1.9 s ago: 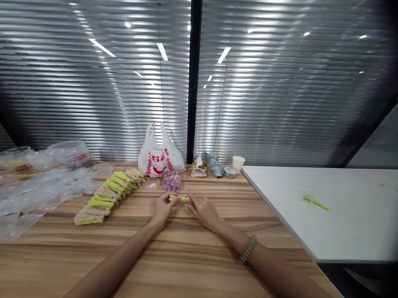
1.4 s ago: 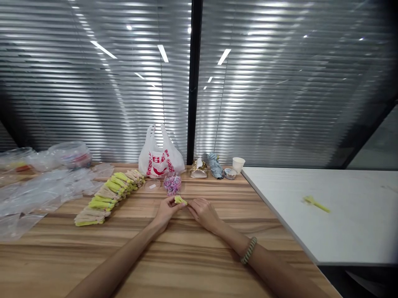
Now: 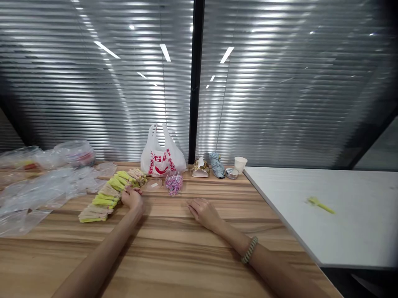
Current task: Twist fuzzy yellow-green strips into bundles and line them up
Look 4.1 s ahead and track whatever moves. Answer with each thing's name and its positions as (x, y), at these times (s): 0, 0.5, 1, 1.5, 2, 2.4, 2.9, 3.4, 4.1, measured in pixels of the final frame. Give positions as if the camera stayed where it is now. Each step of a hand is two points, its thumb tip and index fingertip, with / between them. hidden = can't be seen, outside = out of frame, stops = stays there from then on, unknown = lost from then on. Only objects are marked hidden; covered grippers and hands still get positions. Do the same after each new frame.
fuzzy yellow-green strip bundle: (322, 205) (322, 205) (322, 205) (322, 205) (322, 205) (322, 205) (322, 205) (307, 200) (210, 195)
left hand: (127, 186)/(132, 185) (123, 186)/(131, 181) (121, 190)/(132, 186) (129, 188)/(135, 187) (162, 186)/(164, 188) (174, 195)/(177, 195) (177, 197)/(179, 197) (177, 200)/(181, 198) (173, 199)/(177, 193)
right hand: (190, 207)/(187, 205) (190, 207)/(187, 205) (190, 207)/(187, 206) (190, 207)/(187, 205) (192, 204)/(189, 203) (202, 194)/(200, 194) (294, 195)/(292, 187) (304, 202)/(304, 199) (211, 193)/(212, 192)

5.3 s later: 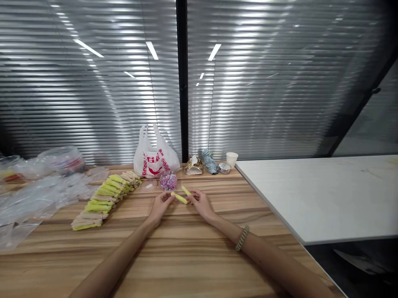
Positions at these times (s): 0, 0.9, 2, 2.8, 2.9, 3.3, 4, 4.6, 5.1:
fuzzy yellow-green strip bundle: (183, 195) (183, 195) (177, 199) (181, 200) (182, 199) (182, 204) (185, 195) (184, 197) (187, 198)
left hand: (176, 196)/(176, 195) (185, 203)/(182, 199) (183, 204)/(184, 202) (181, 199)/(181, 197) (181, 199)/(180, 198) (183, 202)/(182, 202) (179, 203)/(179, 204) stops
right hand: (187, 196)/(187, 193) (186, 199)/(185, 196) (186, 204)/(178, 198) (186, 202)/(181, 201) (186, 203)/(181, 200) (185, 207)/(180, 200) (188, 200)/(187, 199) (184, 204)/(186, 200) (184, 203)/(187, 199)

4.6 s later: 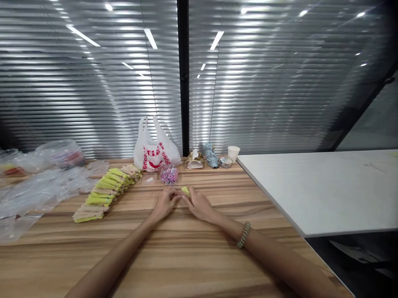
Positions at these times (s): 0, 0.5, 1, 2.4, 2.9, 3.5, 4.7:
fuzzy yellow-green strip bundle: (185, 190) (189, 191) (189, 190) (194, 186) (191, 188) (184, 191) (184, 190)
left hand: (181, 196)/(181, 199) (182, 196)/(182, 199) (184, 198)/(184, 201) (185, 200)/(189, 206) (186, 200)/(187, 194) (183, 194)/(181, 188) (185, 196)/(187, 200)
right hand: (185, 197)/(187, 193) (184, 197)/(187, 193) (186, 195)/(188, 191) (191, 188)/(192, 190) (188, 192)/(190, 191) (189, 196)/(186, 196) (190, 194)/(187, 196)

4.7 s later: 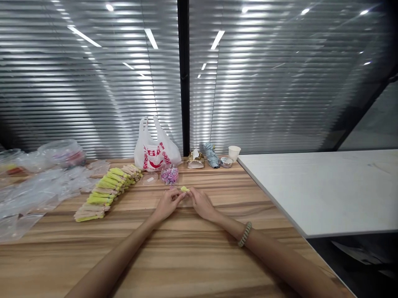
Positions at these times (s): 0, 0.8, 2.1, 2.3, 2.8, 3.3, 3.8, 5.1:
left hand: (185, 196)/(187, 200) (185, 194)/(186, 201) (183, 192)/(183, 195) (184, 192)/(185, 194) (182, 191)/(184, 194) (184, 194)/(184, 188) (186, 197)/(185, 192) (186, 196)/(186, 196)

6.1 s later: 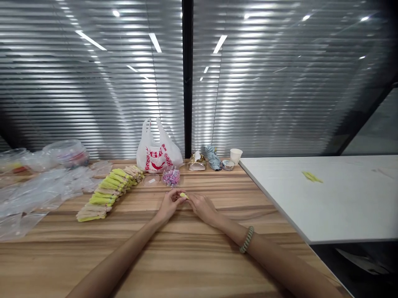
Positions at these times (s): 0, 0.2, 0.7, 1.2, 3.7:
fuzzy yellow-green strip bundle: (184, 196) (184, 194) (182, 193) (180, 190) (97, 198)
left hand: (187, 197)/(186, 193) (187, 197)/(186, 195) (184, 192)/(182, 194) (180, 189)/(179, 187) (96, 190)/(90, 192)

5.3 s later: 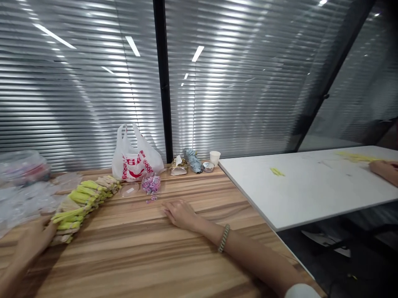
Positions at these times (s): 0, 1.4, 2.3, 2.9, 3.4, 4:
left hand: (57, 217)/(60, 219) (78, 211)/(83, 207) (71, 214)/(82, 204) (74, 215)/(85, 198) (95, 212)/(102, 200) (124, 222)/(133, 210)
right hand: (165, 213)/(163, 206) (166, 213)/(163, 209) (166, 213)/(163, 209) (167, 212)/(165, 207) (222, 183)/(219, 182) (270, 182)/(274, 179)

